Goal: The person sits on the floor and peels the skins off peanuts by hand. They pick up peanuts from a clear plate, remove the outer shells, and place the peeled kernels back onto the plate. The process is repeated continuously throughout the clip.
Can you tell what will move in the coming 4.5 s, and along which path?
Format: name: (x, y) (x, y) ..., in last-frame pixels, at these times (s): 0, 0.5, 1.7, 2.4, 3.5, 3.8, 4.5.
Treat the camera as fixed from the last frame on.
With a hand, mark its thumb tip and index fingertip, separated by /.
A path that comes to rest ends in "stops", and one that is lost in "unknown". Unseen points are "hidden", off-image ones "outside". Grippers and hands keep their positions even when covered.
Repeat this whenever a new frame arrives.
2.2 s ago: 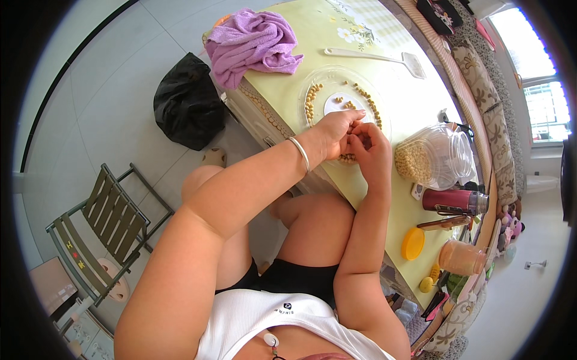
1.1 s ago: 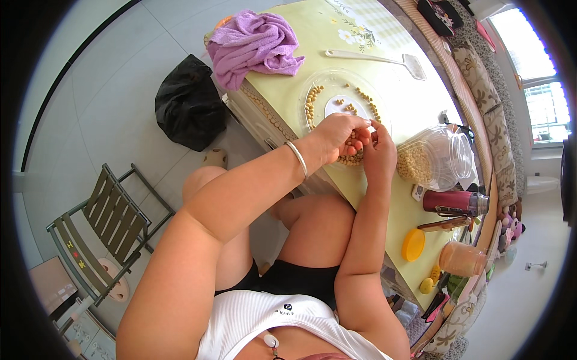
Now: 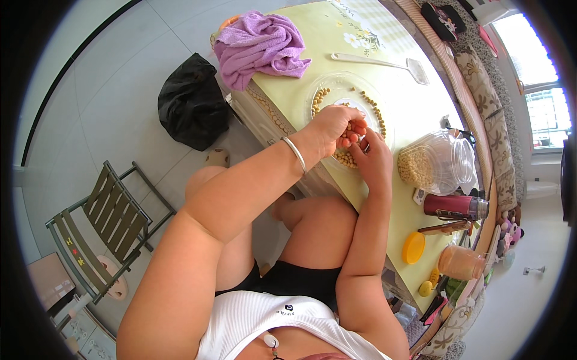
left hand: (362, 115)/(361, 124) (365, 119)/(365, 128) (366, 120)/(366, 129) (367, 120)/(367, 130) (368, 121)/(367, 129) (370, 120)/(368, 129) (376, 122)/(374, 129)
right hand: (351, 144)/(360, 128) (354, 145)/(360, 140) (354, 146)/(357, 138) (357, 144)/(357, 137) (358, 144)/(358, 137) (359, 144)/(359, 138) (363, 146)/(362, 139)

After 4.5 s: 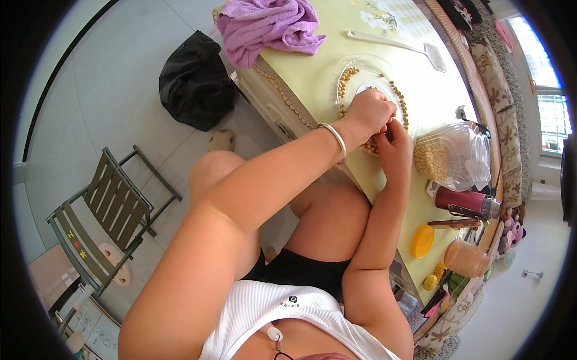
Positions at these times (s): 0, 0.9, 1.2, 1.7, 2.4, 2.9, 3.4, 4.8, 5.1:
right hand: (378, 132)/(378, 125) (383, 129)/(385, 122) (379, 132)/(381, 125) (388, 123)/(387, 123) (399, 122)/(398, 117) (382, 125)/(385, 119) (371, 130)/(377, 126) (374, 129)/(377, 127) (377, 131)/(379, 126)

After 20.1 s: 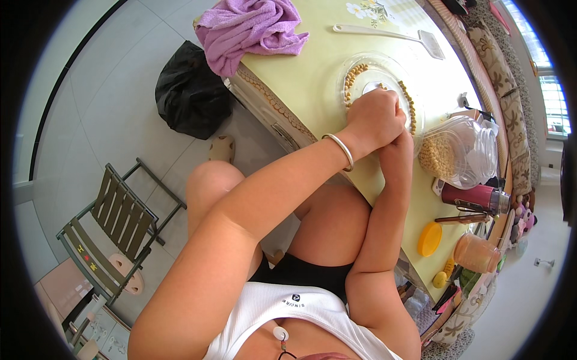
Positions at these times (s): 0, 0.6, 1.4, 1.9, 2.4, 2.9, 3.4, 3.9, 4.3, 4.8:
left hand: (397, 110)/(391, 110) (395, 108)/(389, 110) (391, 116)/(385, 116) (389, 126)/(384, 118) stops

